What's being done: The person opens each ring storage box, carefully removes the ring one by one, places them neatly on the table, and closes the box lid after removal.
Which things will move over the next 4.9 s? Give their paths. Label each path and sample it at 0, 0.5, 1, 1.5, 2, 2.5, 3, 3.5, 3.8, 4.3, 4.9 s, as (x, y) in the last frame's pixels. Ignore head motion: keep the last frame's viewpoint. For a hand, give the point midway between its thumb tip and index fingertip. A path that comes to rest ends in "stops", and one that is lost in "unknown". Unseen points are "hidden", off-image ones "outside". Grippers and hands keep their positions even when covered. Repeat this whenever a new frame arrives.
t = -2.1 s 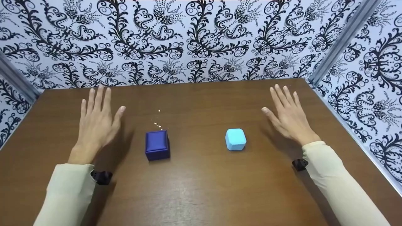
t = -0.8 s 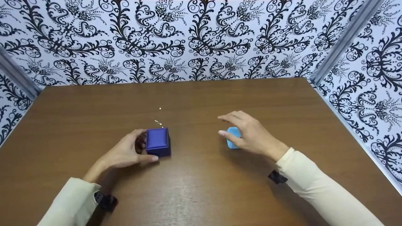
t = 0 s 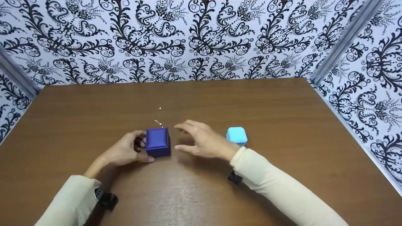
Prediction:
right hand: (176, 139) (163, 141) (164, 141) (164, 138) (164, 133) (164, 126) (164, 123) (172, 126) (172, 137) (165, 146) (163, 147)

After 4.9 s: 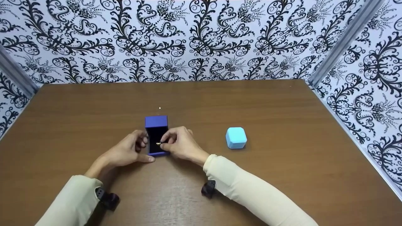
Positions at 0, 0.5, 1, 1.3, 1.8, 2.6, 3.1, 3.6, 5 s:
gold ring: (158, 144) (158, 144) (158, 144) (158, 144) (160, 144) (164, 152) (162, 168) (161, 171) (160, 171)
right hand: (163, 146) (162, 147) (161, 147) (162, 147) (163, 146) (169, 156) (166, 172) (166, 174) (171, 154)

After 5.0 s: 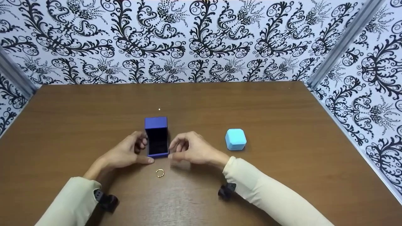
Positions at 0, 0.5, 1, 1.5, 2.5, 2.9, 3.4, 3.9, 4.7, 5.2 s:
right hand: (171, 156) (171, 134) (169, 127) (167, 127) (164, 130) (166, 132) (166, 138) (168, 142) (171, 142) (193, 135)

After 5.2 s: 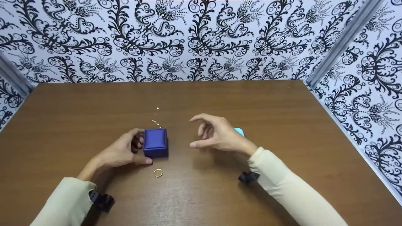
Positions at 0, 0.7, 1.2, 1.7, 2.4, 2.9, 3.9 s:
left hand: (151, 148) (153, 136) (183, 131) (212, 138) (231, 136) (234, 140) (235, 138)
right hand: (192, 135) (234, 131) (244, 138) (240, 142) (237, 144) stops

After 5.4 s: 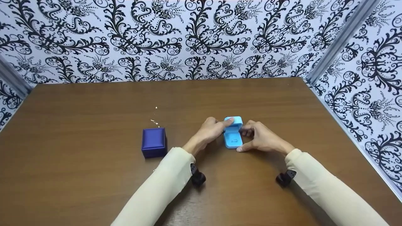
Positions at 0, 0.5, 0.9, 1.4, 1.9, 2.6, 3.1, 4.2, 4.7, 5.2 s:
silver ring: (234, 141) (234, 141) (234, 141) (235, 141) (235, 141) (236, 141) (236, 141) (239, 149) (239, 160) (239, 164)
left hand: (229, 126) (224, 129) (229, 139) (232, 142) (233, 143) (234, 143) (235, 143) (238, 150) (233, 163) (232, 165)

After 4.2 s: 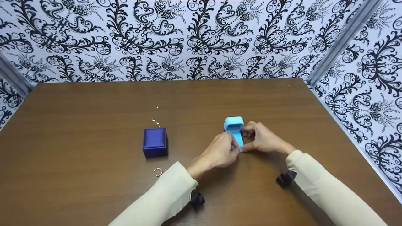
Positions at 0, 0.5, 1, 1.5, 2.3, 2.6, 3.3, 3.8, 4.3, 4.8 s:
silver ring: (240, 149) (240, 160) (240, 165) stops
left hand: (239, 151) (234, 164) (233, 165) (234, 140) (232, 124) (230, 128) (232, 130) (234, 133) (233, 135) (233, 140)

